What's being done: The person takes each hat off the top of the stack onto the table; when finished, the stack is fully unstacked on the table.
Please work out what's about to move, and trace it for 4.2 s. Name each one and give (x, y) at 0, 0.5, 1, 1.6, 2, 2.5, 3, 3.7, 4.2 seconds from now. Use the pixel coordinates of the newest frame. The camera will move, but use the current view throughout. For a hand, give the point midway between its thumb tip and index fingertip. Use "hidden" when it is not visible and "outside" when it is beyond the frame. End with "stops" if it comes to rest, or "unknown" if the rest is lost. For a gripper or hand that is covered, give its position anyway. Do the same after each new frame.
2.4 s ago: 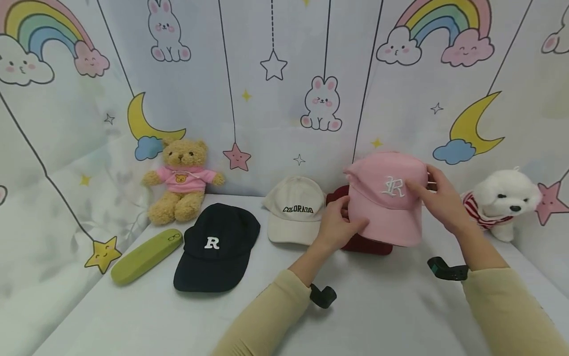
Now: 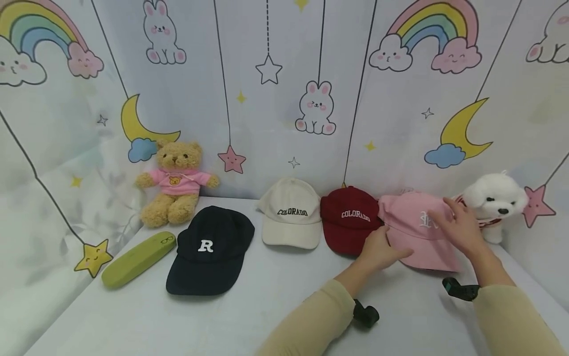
left hand: (405, 239) (391, 228) (372, 230) (347, 228) (336, 225) (317, 220) (286, 220) (235, 224) (203, 232)
right hand: (443, 205) (431, 216) (422, 218) (421, 218) (420, 216) (397, 203) (357, 192) (299, 194) (267, 198)

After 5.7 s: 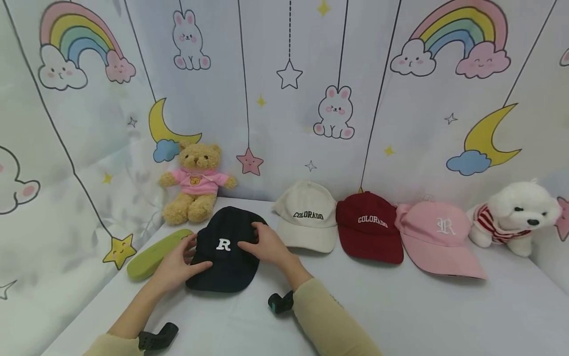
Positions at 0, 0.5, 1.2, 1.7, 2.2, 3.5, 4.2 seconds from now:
black baseball cap with white R: (227, 249) (226, 247) (227, 245) (229, 242) (236, 232) (244, 219) (247, 219)
left hand: (205, 249) (203, 251) (204, 250) (208, 246) (214, 232) (226, 219) (229, 221)
right hand: (247, 234) (245, 228) (245, 225) (247, 221) (254, 212) (260, 204) (271, 202)

